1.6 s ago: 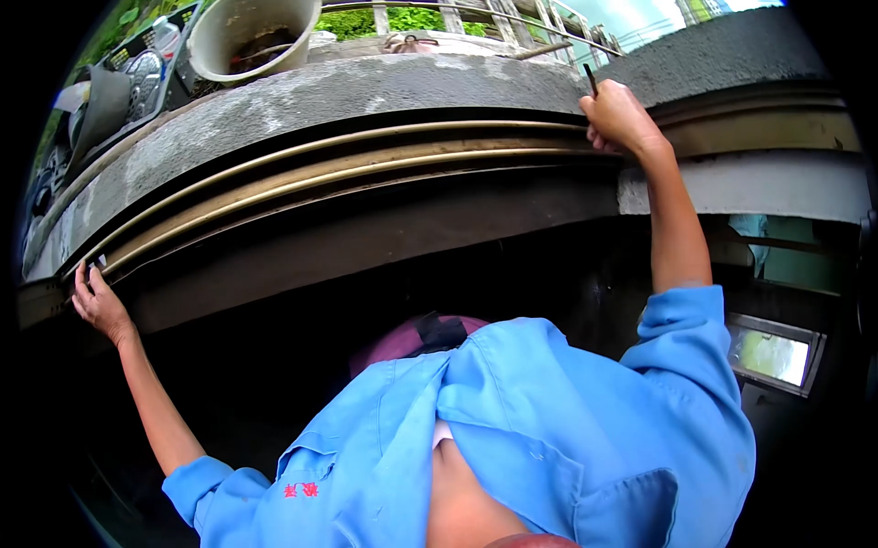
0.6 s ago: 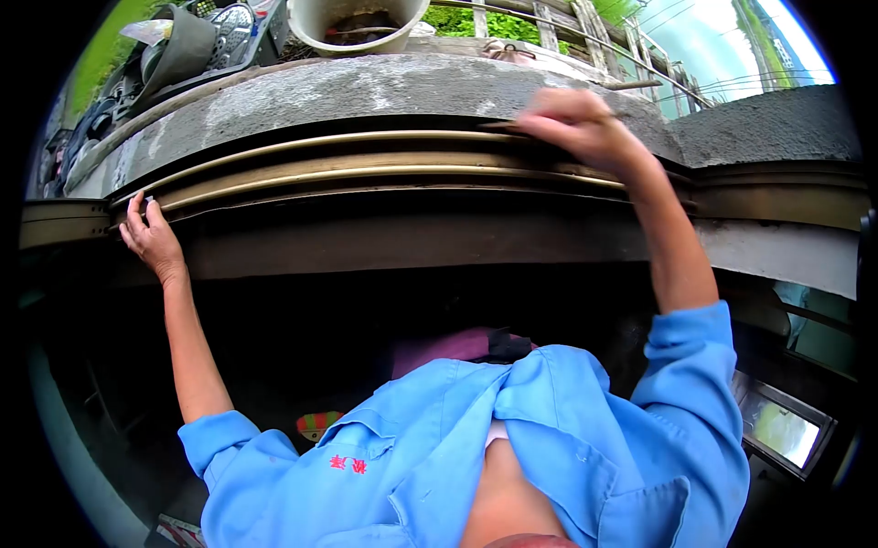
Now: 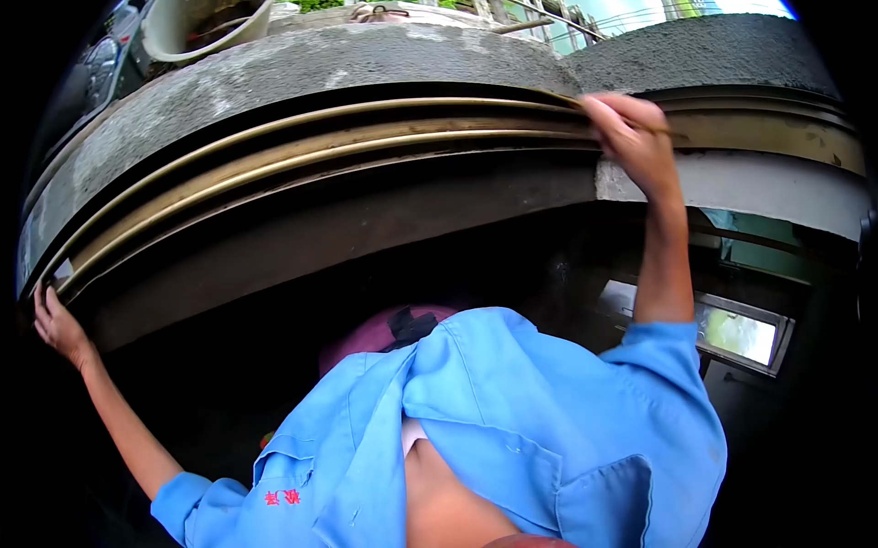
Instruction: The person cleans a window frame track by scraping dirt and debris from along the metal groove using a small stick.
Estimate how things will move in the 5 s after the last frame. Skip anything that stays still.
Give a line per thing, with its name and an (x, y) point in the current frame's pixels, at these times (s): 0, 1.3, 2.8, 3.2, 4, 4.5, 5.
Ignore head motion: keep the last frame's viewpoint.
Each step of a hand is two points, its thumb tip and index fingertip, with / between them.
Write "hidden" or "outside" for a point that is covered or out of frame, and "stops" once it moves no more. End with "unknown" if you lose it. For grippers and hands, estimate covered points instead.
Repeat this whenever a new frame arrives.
thin brown wooden stick: (612, 114) (550, 88) (378, 108) (279, 77) (194, 100) (113, 252) (290, 162)
left hand: (48, 290)/(40, 284) (54, 284)/(46, 273) (379, 96)/(398, 82) (264, 82)/(285, 76) (178, 127)/(189, 87) (137, 247)/(144, 229) (304, 164)/(325, 149)
right hand: (577, 103)/(571, 110) (536, 108)/(554, 121) (401, 163)/(418, 120) (530, 302)/(529, 285) (499, 321)/(496, 307) (475, 332)/(474, 318) (479, 328)/(478, 314)

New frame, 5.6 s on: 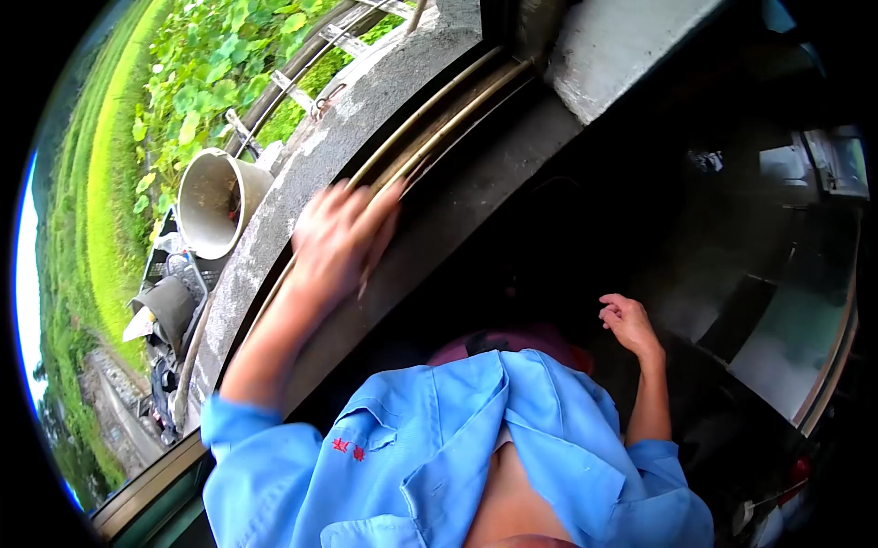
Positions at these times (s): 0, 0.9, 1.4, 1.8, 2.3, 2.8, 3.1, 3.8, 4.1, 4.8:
thin brown wooden stick: (386, 226) (411, 154) (429, 149) (393, 196) (415, 172) (436, 159) (436, 160) (401, 196) (420, 177) (498, 109)
left hand: (385, 216)/(399, 186) (423, 149)/(434, 131) (420, 161)/(428, 135) (400, 189)/(406, 163) (418, 169)/(423, 147) (430, 164)/(439, 137) (437, 164)/(443, 135) (408, 192)/(411, 162) (429, 175)/(433, 148) (493, 114)/(499, 93)
right hand: (602, 311)/(600, 299) (611, 265)/(606, 255) (599, 255)/(594, 247) (599, 260)/(596, 254) (599, 252)/(595, 244) (603, 245)/(598, 238) (606, 244)/(602, 237) (606, 245)/(604, 238) (602, 240)/(598, 233) (596, 246)/(595, 238)

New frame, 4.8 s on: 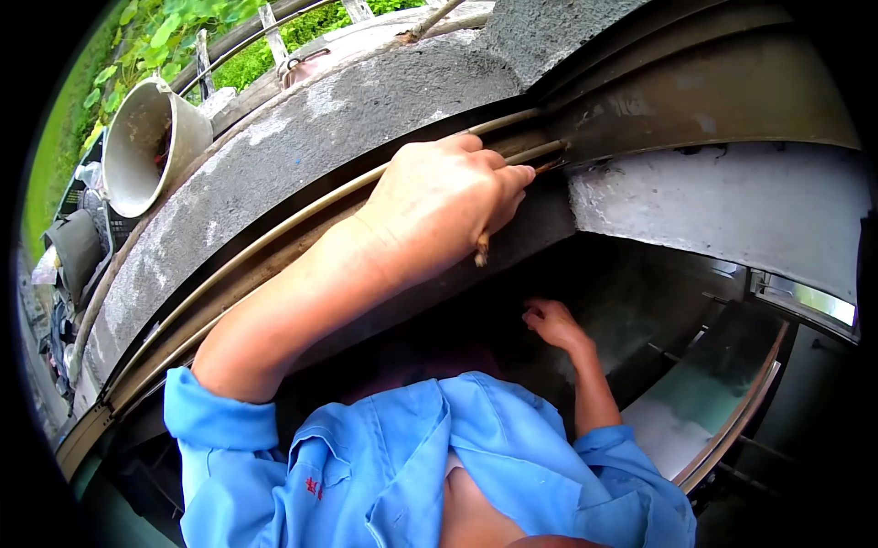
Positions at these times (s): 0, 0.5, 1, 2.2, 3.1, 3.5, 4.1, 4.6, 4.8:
thin brown wooden stick: (510, 196) (479, 222) (333, 277) (278, 316) (318, 296) (300, 307) (325, 294) (383, 250) (347, 271)
left hand: (502, 200)/(520, 176) (457, 225)/(486, 180) (355, 267)/(382, 238) (284, 308)/(307, 271) (311, 298)/(335, 262) (295, 301)/(321, 266) (316, 292)/(345, 253) (374, 246)/(402, 216) (359, 256)/(389, 224)
right hand: (526, 317)/(526, 305) (527, 313)/(525, 299) (529, 316)/(527, 304) (515, 305)/(517, 298) (513, 304)/(513, 293) (515, 302)/(515, 291) (517, 302)/(518, 292) (522, 303)/(524, 297) (524, 309)/(526, 300)

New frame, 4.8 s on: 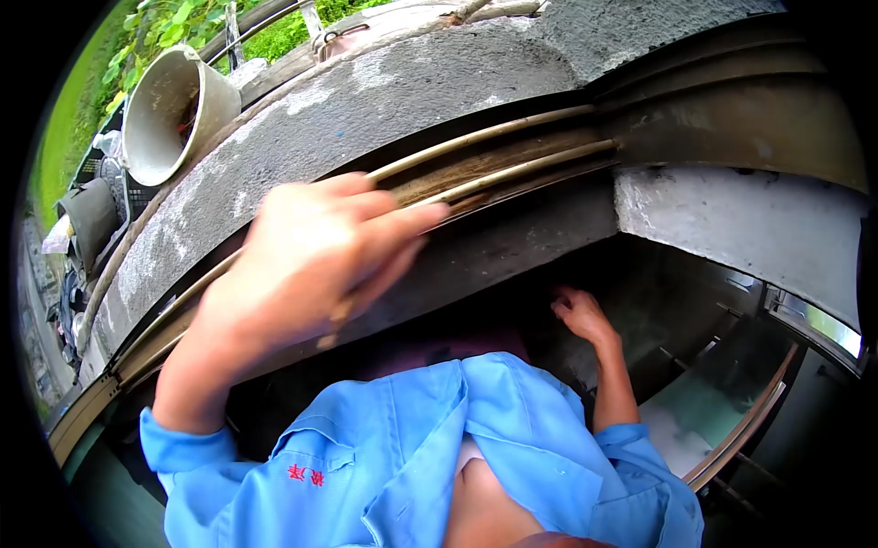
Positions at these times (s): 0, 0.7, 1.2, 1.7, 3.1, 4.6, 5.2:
thin brown wooden stick: (394, 255) (207, 359) (230, 326) (266, 310) (253, 317) (339, 273) (300, 314)
left hand: (407, 240)/(443, 209) (213, 357)/(220, 330) (243, 322)/(259, 296) (270, 310)/(290, 283) (263, 308)/(283, 277) (345, 265)/(373, 234) (298, 310)/(321, 274)
right hand: (551, 303)/(553, 294) (532, 299)/(534, 290) (534, 301)/(537, 294) (524, 301)/(530, 289) (523, 302)/(521, 289) (531, 300)/(533, 288) (532, 300)/(535, 290)

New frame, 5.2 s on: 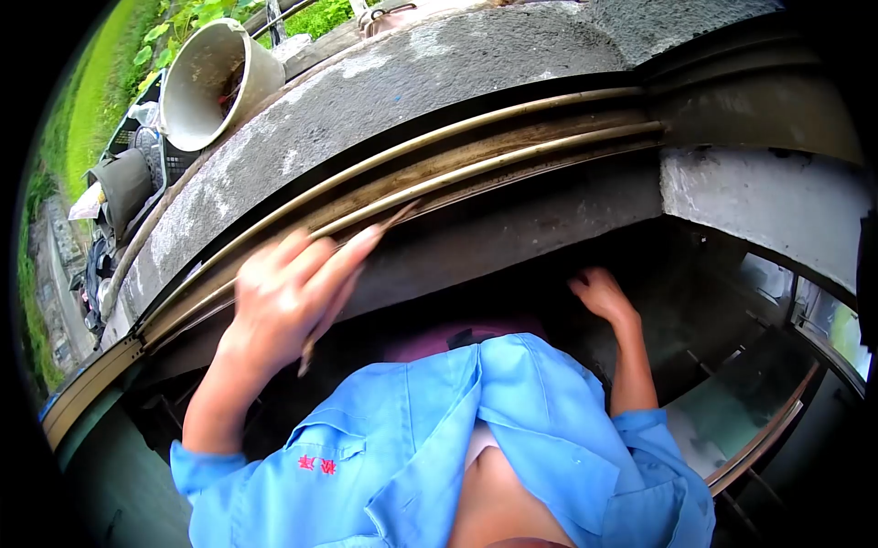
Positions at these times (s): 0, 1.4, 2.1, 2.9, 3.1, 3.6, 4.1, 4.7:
thin brown wooden stick: (348, 269) (508, 181) (326, 219) (483, 125) (587, 121) (533, 121) (529, 120) (493, 143)
left hand: (346, 265)/(375, 227) (507, 177)/(535, 161) (332, 213)/(352, 188) (492, 135)/(520, 119) (568, 126)/(594, 116) (526, 132)/(551, 113) (541, 135)/(560, 120) (506, 146)/(530, 130)
right hand: (572, 282)/(575, 273) (588, 330)/(590, 315) (559, 333)/(564, 315) (555, 378)/(560, 365) (563, 363)/(567, 348) (562, 376)/(564, 362) (567, 359)/(568, 345) (564, 343)/(565, 329)

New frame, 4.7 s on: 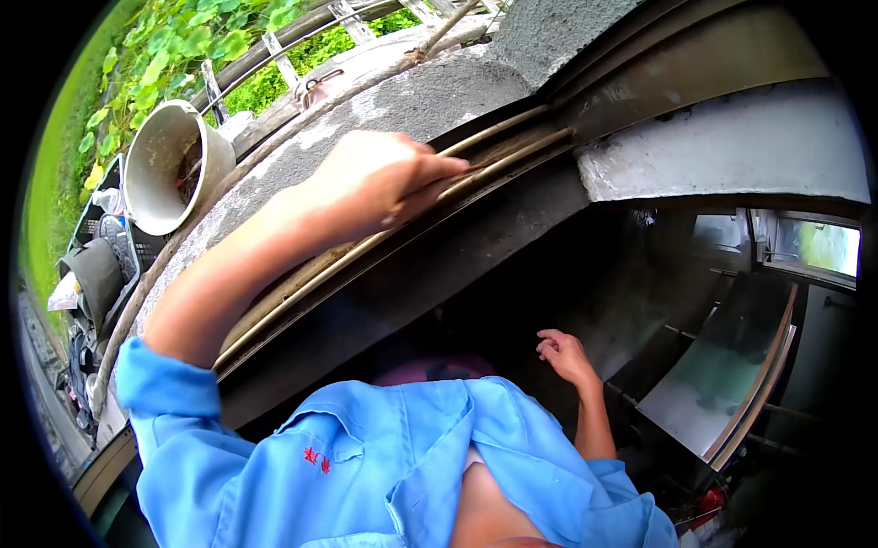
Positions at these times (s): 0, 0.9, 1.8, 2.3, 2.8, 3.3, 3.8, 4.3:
thin brown wooden stick: (436, 182) (507, 133) (464, 169) (399, 214) (385, 227) (392, 225) (450, 170) (494, 153)
left hand: (447, 182)/(462, 165) (508, 147)/(516, 129) (456, 182)/(476, 160) (404, 214)/(433, 184) (395, 216)/(425, 183) (396, 211)/(429, 180) (446, 174)/(469, 148) (465, 171)/(493, 136)
right hand: (541, 344)/(538, 331) (529, 179)/(533, 164) (529, 180)/(532, 163) (528, 181)/(531, 164) (523, 182)/(531, 163) stops

